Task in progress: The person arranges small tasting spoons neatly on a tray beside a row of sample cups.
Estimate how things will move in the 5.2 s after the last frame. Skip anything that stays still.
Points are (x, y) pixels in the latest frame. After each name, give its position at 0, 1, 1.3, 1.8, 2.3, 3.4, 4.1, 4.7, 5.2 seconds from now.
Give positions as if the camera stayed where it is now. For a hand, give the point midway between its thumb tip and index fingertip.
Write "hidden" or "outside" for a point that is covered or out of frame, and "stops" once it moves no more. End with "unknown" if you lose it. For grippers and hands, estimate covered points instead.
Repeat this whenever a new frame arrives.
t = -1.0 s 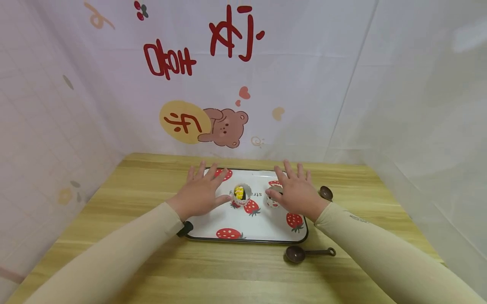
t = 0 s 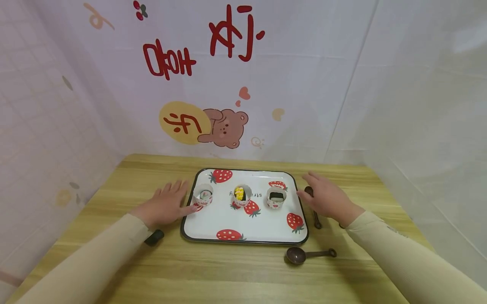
brown plastic spoon: (309, 255) (309, 255) (309, 255) (309, 255) (309, 255) (308, 255) (309, 253) (297, 230) (280, 213)
right hand: (302, 186) (304, 190) (304, 193) (305, 211) (313, 238) (319, 258) (319, 258) (305, 240) (287, 223)

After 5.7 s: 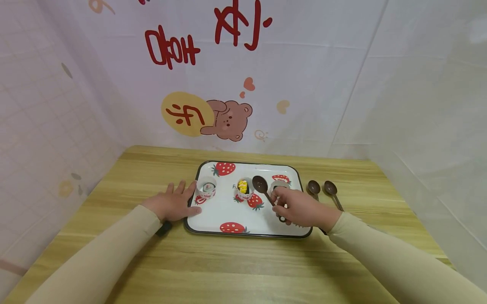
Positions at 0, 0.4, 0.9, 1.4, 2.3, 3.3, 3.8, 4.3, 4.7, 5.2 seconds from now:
brown plastic spoon: (269, 198) (255, 194) (244, 191) (234, 191) (228, 191) (227, 196) stops
right hand: (275, 209) (263, 211) (252, 211) (239, 211) (230, 212) (228, 216) (228, 219) stops

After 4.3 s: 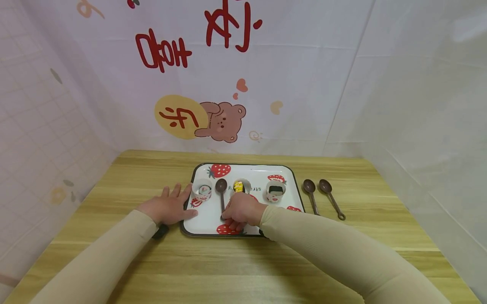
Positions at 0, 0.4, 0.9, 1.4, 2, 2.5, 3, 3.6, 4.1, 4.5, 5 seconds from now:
right hand: (224, 221) (224, 221) (223, 222) (227, 214) (237, 196) (252, 184) (270, 179) (296, 177) (305, 180) (309, 186) (313, 197)

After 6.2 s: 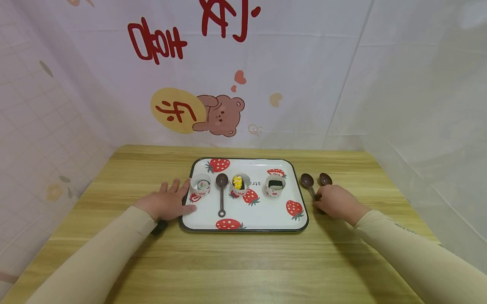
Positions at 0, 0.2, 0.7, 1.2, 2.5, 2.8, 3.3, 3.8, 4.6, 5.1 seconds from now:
brown plastic spoon: (314, 193) (313, 193) (313, 193) (312, 192) (304, 176) (294, 176) (280, 180) (271, 182) (262, 187) (259, 189)
right hand: (319, 206) (319, 206) (319, 207) (318, 206) (310, 193) (302, 195) (288, 199) (279, 201) (269, 206) (265, 206)

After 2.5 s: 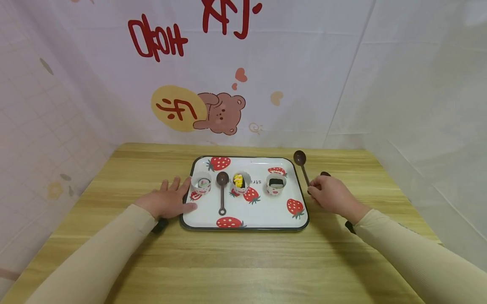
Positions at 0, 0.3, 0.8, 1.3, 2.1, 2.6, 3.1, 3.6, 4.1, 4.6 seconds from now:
brown plastic spoon: (305, 174) (296, 174) (282, 178) (273, 181) (263, 186) (261, 187) (260, 189) stops
right hand: (311, 192) (303, 194) (289, 197) (280, 200) (270, 204) (266, 204) (265, 206) (265, 209) (266, 213) (266, 214)

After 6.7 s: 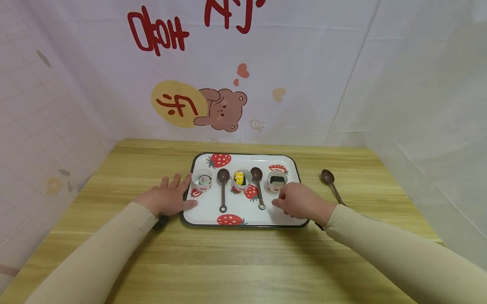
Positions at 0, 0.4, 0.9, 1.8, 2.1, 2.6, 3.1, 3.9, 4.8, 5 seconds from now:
right hand: (279, 208) (297, 198) (310, 184) (319, 180) (320, 183) (325, 188) (327, 191) (337, 194) (341, 202) (341, 203)

